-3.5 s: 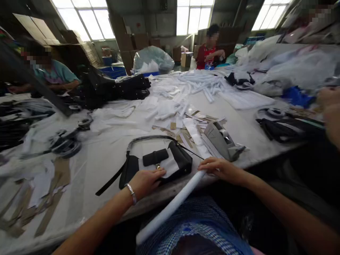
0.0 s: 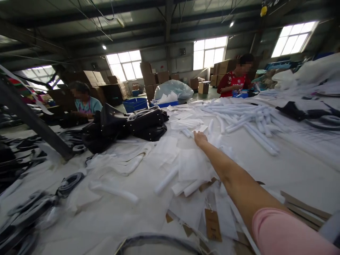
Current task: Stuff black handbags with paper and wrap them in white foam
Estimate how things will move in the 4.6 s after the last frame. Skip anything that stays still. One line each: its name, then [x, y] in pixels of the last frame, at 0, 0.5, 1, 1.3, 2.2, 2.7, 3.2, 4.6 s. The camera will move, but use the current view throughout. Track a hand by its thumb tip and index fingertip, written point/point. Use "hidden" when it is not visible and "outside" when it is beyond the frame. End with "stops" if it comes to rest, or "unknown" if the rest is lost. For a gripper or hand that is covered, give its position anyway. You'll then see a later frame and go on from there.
black and grey handbag: [159, 247] [159, 247] [159, 247] outside outside outside outside outside
flat white foam pad: hidden [182, 183] [170, 184] hidden outside outside hidden hidden
right hand: [193, 138]/[194, 133] [214, 222]/[196, 200] [188, 201]/[182, 182] unknown

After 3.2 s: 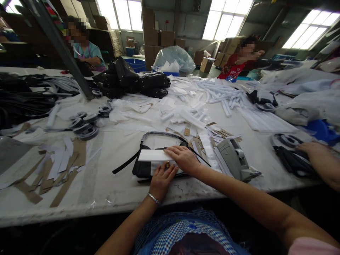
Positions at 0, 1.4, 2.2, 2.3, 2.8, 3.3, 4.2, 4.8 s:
black and grey handbag: [161, 164] [159, 163] [153, 164] [153, 162] [149, 161] [149, 157] [152, 156] [157, 157]
flat white foam pad: [157, 155] [164, 165] [168, 164] [167, 162] [165, 160] [161, 157] [157, 154] [162, 154]
thin translucent wrapping strip: hidden hidden hidden hidden hidden [214, 151] [188, 189] [186, 185]
left hand: [170, 175]/[177, 168] [168, 173]/[181, 164] [166, 172]/[179, 164] [166, 172]/[178, 164] [173, 175]/[176, 161] [166, 166]/[171, 155] [162, 164]/[165, 151] [163, 165]/[172, 155]
right hand: [171, 161]/[164, 153] [173, 170]/[166, 161] [199, 177]/[198, 173] [194, 178]/[194, 173] [185, 179]/[183, 167] [215, 170]/[210, 162] [179, 180]/[184, 163] [188, 179]/[182, 174]

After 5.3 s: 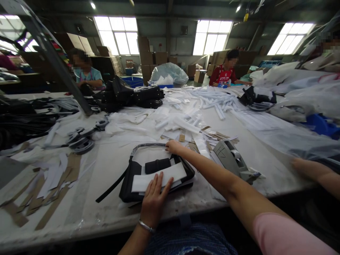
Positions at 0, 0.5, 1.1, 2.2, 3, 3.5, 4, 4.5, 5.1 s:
thin translucent wrapping strip: [171, 150] [170, 151] [169, 152] [173, 164] [178, 171] [176, 170] [177, 168] stops
left hand: [161, 189]/[172, 179] [161, 189]/[172, 179] [160, 186]/[171, 176] [175, 185]/[173, 172] [171, 182]/[179, 173] [171, 181]/[179, 173] [171, 181]/[178, 171] [175, 181]/[178, 171] [174, 180]/[178, 171]

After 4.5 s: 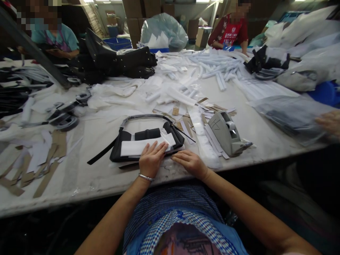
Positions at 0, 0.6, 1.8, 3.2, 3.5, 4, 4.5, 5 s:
black and grey handbag: [147, 144] [147, 144] [144, 144] [141, 147] [141, 146] [141, 146] [143, 145] [143, 144]
piece of clear tape: hidden hidden hidden [255, 138] [257, 159] [259, 156] [191, 144] [163, 140]
right hand: [177, 160]/[170, 159] [170, 162]/[166, 163] [165, 141]/[166, 141] [261, 130]/[257, 138] [258, 158]/[256, 160] [261, 155]/[258, 155] [192, 150]/[192, 146] [168, 146]/[169, 143]

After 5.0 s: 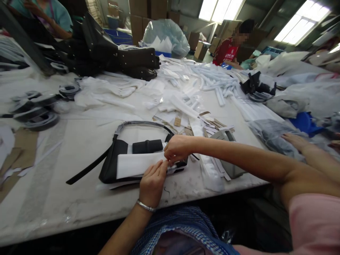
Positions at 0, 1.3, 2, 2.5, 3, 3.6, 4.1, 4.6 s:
black and grey handbag: [142, 160] [143, 160] [144, 162] [144, 163] [144, 161] [145, 161] [152, 159] [145, 156]
flat white foam pad: [144, 164] [148, 163] [147, 165] [146, 165] [146, 163] [146, 162] [155, 159] [147, 152]
thin translucent wrapping strip: [168, 157] [169, 156] [170, 158] [169, 160] [170, 158] [170, 157] [172, 155] [169, 146]
left hand: [164, 170]/[168, 161] [166, 172]/[172, 167] [167, 172]/[172, 166] [167, 171]/[169, 164] [166, 171]/[167, 162] [165, 171]/[168, 160] [129, 178]/[143, 166] [136, 178]/[135, 163]
right hand: [171, 165]/[172, 160] [164, 154]/[164, 145] [168, 169]/[164, 145] [168, 170]/[162, 151] [169, 176]/[166, 158] [168, 173]/[165, 160] [175, 172]/[171, 166] [158, 173]/[157, 162]

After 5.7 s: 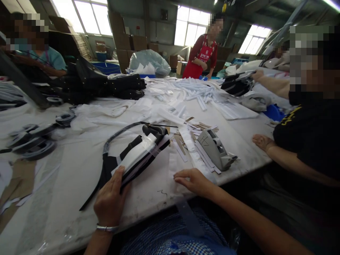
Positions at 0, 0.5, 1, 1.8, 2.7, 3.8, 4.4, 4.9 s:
black and grey handbag: [135, 156] [134, 150] [152, 168] [153, 170] [158, 169] [157, 168] [160, 166] [160, 167]
flat white foam pad: [135, 153] [134, 148] [155, 171] [157, 174] [161, 172] stops
thin translucent wrapping strip: [151, 145] [149, 137] [159, 146] [176, 161] stops
thin translucent wrapping strip: [177, 181] [152, 185] [137, 150] [133, 152] [141, 173] [140, 172] [143, 172] [144, 174]
left hand: [128, 180]/[121, 167] [126, 176]/[118, 163] [142, 189]/[150, 178] [145, 194]/[153, 180] [148, 192]/[143, 181] [145, 193]/[149, 181] [149, 192]/[148, 178] [146, 194]/[151, 180]
right hand: [175, 179]/[172, 175] [133, 175]/[130, 167] [148, 157]/[143, 155] [130, 148]/[132, 145] [152, 190]/[142, 193] [148, 177]/[141, 172] [154, 193]/[148, 196] [159, 198]/[150, 200]

